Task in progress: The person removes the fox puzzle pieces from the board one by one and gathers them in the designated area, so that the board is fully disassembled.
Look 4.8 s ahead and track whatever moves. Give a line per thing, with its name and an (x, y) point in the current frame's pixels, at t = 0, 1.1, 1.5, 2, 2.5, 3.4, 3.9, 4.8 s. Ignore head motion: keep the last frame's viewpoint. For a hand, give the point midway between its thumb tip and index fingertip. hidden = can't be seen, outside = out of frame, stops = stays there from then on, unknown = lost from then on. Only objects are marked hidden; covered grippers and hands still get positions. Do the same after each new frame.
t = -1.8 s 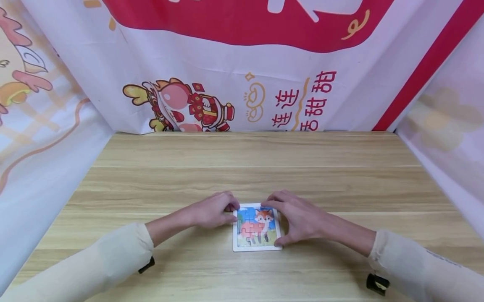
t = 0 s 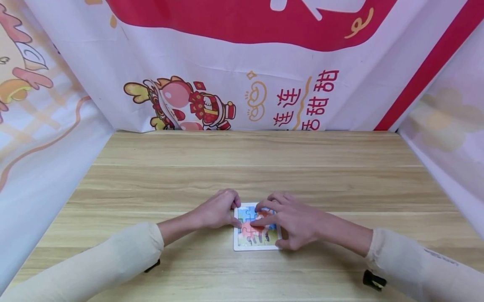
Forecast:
blue sky and green tree corner puzzle piece: (244, 213) (246, 211) (243, 202) (236, 173) (233, 164) (229, 157) stops
left hand: (238, 216) (240, 208) (239, 197) (231, 167) (227, 160) (223, 154) (224, 156) (232, 176)

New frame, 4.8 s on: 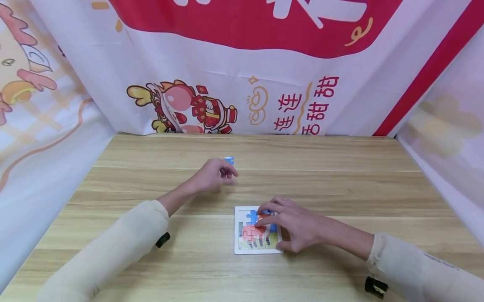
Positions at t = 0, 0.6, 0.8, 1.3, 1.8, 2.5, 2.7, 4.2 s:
left hand: (233, 179) (241, 210) (244, 216) stops

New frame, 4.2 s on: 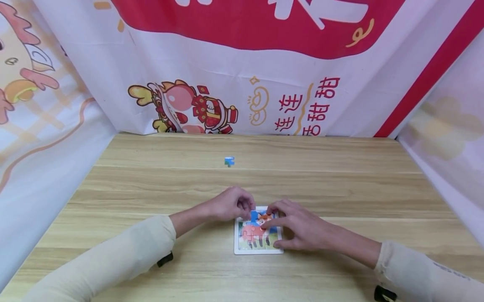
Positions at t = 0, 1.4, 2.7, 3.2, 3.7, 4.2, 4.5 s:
blue sky puzzle piece with fox ear: (256, 216) (255, 213) (250, 162) stops
left hand: (247, 215) (249, 210) (244, 160) stops

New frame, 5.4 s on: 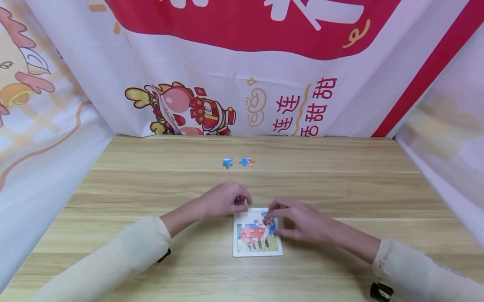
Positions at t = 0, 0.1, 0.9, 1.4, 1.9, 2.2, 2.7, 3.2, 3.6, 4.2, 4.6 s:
fox head corner puzzle piece: (268, 219) (268, 219) (268, 219) (268, 217) (268, 215) (268, 216) (268, 215) (269, 213) (269, 196) (270, 174) (268, 166)
left hand: (247, 207) (246, 213) (245, 230) (250, 231) stops
right hand: (264, 226) (264, 222) (261, 219) (262, 218) (261, 218) (261, 218) (263, 219) (263, 213) (265, 191) (269, 171) (267, 162)

